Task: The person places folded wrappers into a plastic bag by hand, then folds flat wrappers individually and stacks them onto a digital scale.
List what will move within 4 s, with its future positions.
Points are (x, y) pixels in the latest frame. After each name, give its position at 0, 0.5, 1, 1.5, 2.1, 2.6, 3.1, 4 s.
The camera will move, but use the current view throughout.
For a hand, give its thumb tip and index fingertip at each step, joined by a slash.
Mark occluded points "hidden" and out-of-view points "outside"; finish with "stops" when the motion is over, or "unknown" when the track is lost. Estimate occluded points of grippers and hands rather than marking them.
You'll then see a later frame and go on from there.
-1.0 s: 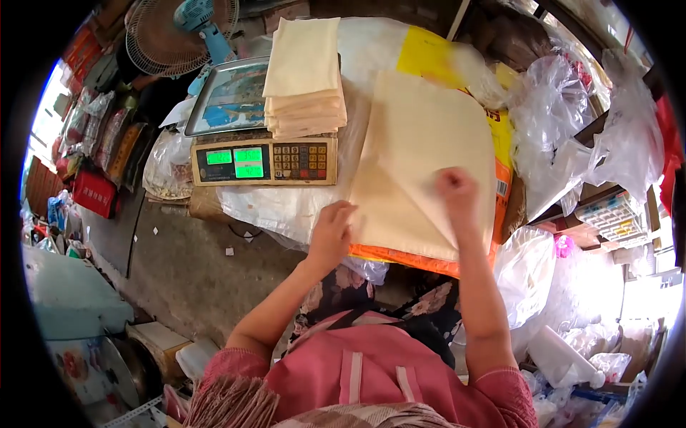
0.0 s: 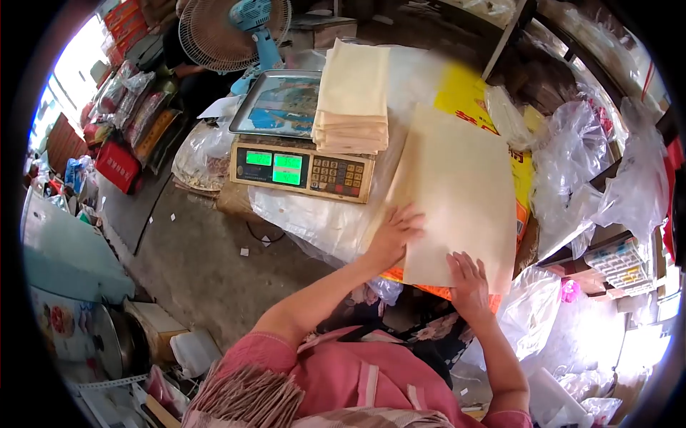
single cream wrapper sheet: (456, 209) (458, 214) (452, 203) (441, 214) (443, 220) (454, 216) (438, 201) hidden
stack of folded cream wrappers: (353, 96) (353, 96) (353, 96) (353, 96) (353, 96) (353, 96) (353, 96) (391, 139)
left hand: (410, 236)/(417, 221) (396, 199)/(392, 191) (408, 231)/(416, 213) (391, 213)/(378, 180) (396, 241)/(409, 218) (431, 216)/(425, 192) (426, 233)/(413, 191) (359, 162)/(377, 160)
right hand: (461, 277)/(454, 257) (504, 255)/(506, 247) (470, 232)/(481, 214) (475, 261)/(468, 245) (462, 265)/(480, 228) (485, 232)/(497, 220) (451, 233)/(465, 206) (435, 167)/(438, 144)

